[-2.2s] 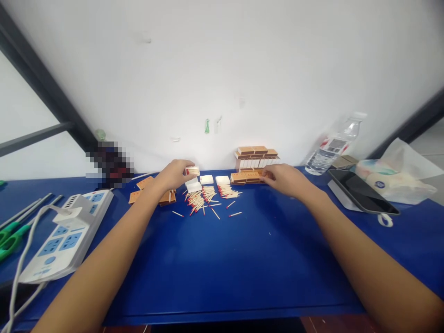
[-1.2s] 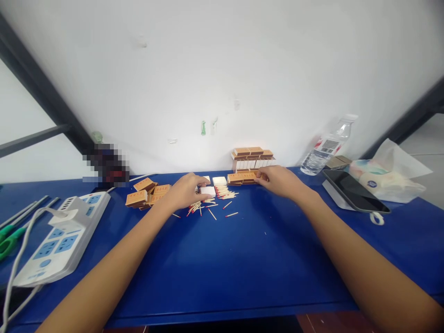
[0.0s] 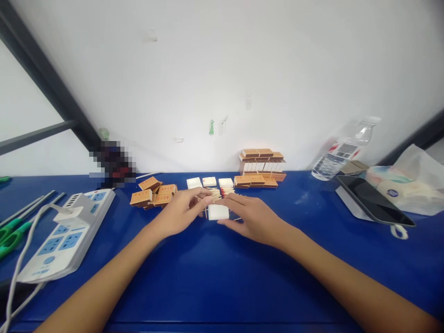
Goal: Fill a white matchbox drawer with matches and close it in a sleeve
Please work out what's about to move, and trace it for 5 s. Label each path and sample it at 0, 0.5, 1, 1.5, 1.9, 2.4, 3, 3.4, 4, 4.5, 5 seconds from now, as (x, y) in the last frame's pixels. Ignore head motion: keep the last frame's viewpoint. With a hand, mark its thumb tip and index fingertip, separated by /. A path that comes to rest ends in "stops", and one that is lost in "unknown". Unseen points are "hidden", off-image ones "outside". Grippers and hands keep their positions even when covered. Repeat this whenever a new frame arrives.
white matchbox drawer: (219, 212) (217, 237) (216, 236) (216, 236) (212, 231) (194, 218) (176, 216) (167, 215) stops
white matchbox drawer: (210, 181) (210, 181) (210, 181) (210, 181) (210, 181) (207, 179) (209, 234) (213, 234) (214, 225) (215, 229) (212, 227)
red-tipped match: (238, 218) (238, 218) (238, 218) (238, 218) (238, 218) (238, 218) hidden hidden (237, 219) (216, 232) hidden
red-tipped match: (234, 208) (234, 208) (234, 208) (234, 208) (234, 208) (234, 208) (234, 208) (234, 208) (234, 208) (229, 208) (216, 226)
left hand: (212, 196)/(215, 195) (179, 215)/(181, 212) (196, 208)/(197, 214) (212, 209)/(204, 209) (218, 245)/(211, 233) (192, 226)/(191, 228) (203, 225)/(200, 221) (210, 243)/(210, 231) (214, 233)/(210, 220) (217, 238)/(214, 225) (217, 236)/(213, 224)
right hand: (221, 221)/(214, 207) (217, 237)/(222, 227) (223, 218)/(229, 217) (215, 243)/(218, 224) (213, 186)/(214, 186) (211, 179)/(211, 182) (210, 240)/(214, 239) (228, 212)/(229, 216) (236, 215)/(240, 219) (229, 207)/(229, 211) (219, 223)/(222, 227)

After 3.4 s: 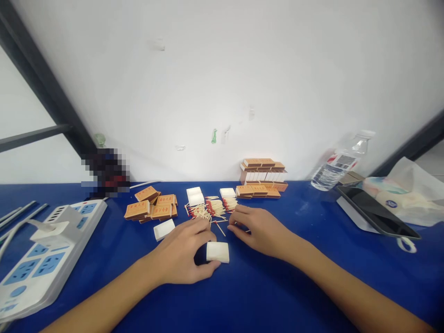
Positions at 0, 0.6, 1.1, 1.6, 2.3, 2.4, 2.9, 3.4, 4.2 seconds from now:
white matchbox drawer: (218, 252) (219, 241) (221, 246) (217, 244) (221, 245) stops
red-tipped match: hidden (243, 233) (221, 249) hidden hidden hidden hidden hidden hidden
red-tipped match: (239, 222) (239, 222) (234, 222) (220, 242) hidden hidden hidden hidden hidden
left hand: (215, 262)/(215, 248) (219, 250)/(214, 235) (222, 256)/(219, 241) (223, 254)/(217, 239) (224, 256)/(219, 241) (224, 256)/(219, 240) (224, 255)/(219, 239) (223, 255)/(219, 235) (224, 258)/(222, 231)
right hand: (233, 226)/(234, 230) (242, 229)/(247, 233) (234, 221)/(234, 224) (225, 239)/(227, 243) (239, 215)/(241, 213) (237, 216)/(238, 213) (237, 215)/(242, 219) (223, 242)/(224, 241) (224, 240)/(226, 246)

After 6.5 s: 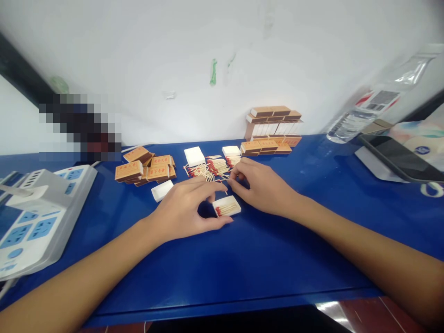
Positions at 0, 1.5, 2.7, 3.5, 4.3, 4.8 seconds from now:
white matchbox drawer: (227, 206) (223, 202) (223, 200) (224, 198) stops
left hand: (228, 217)/(227, 192) (225, 212)/(224, 184) (224, 210)/(225, 177) (225, 210)/(223, 178) (226, 211)/(225, 179) (224, 208)/(222, 176)
right hand: (232, 181)/(234, 184) (232, 185)/(232, 187) (232, 185)/(235, 186) (239, 175)/(242, 177) (238, 172)/(243, 175) (235, 177)/(242, 182)

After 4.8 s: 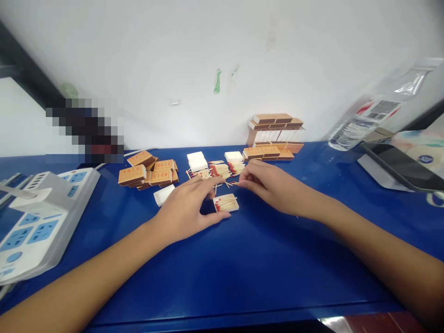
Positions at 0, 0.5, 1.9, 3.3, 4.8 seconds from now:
right hand: (238, 183)/(245, 188) (234, 200)/(240, 203) (225, 183)/(232, 181) (231, 200)/(228, 202) (230, 204)/(228, 208)

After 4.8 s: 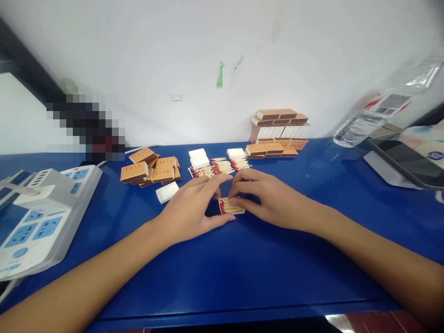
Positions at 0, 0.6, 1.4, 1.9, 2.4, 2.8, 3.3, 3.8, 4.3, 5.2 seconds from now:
white matchbox drawer: (231, 206) (236, 216) (227, 203) (228, 201) (229, 204) (228, 202) (231, 208) (228, 205) (228, 204) (231, 208)
left hand: (233, 216)/(234, 179) (234, 226)/(241, 181) (228, 213)/(229, 168) (228, 212)/(228, 168) (229, 214)/(232, 171) (228, 212)/(232, 174) (231, 219)/(236, 175) (229, 215)/(232, 175) (230, 214)/(231, 174) (231, 217)/(238, 177)
right hand: (234, 200)/(232, 205) (223, 185)/(221, 188) (234, 184)/(239, 188) (234, 199)/(235, 201) (233, 185)/(235, 184) (238, 180)/(243, 185) (230, 185)/(230, 189) (235, 183)/(240, 187) (236, 201)/(239, 205) (230, 202)/(234, 204)

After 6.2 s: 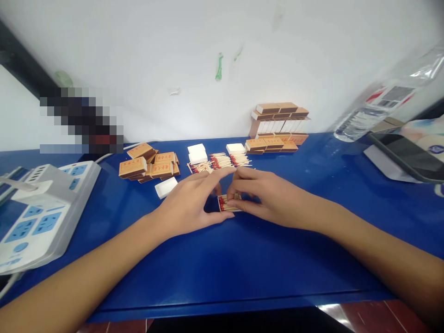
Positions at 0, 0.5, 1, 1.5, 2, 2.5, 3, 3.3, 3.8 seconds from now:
red-tipped match: hidden hidden (251, 171) (238, 176) (227, 192) hidden hidden hidden hidden
right hand: (230, 204)/(232, 207) (233, 202)/(235, 207) (253, 165)/(259, 169) (245, 175)/(249, 180) (238, 193)/(234, 194) (244, 171)/(244, 174) (231, 206)/(234, 207) (232, 206)/(238, 206) (247, 166)/(250, 168)

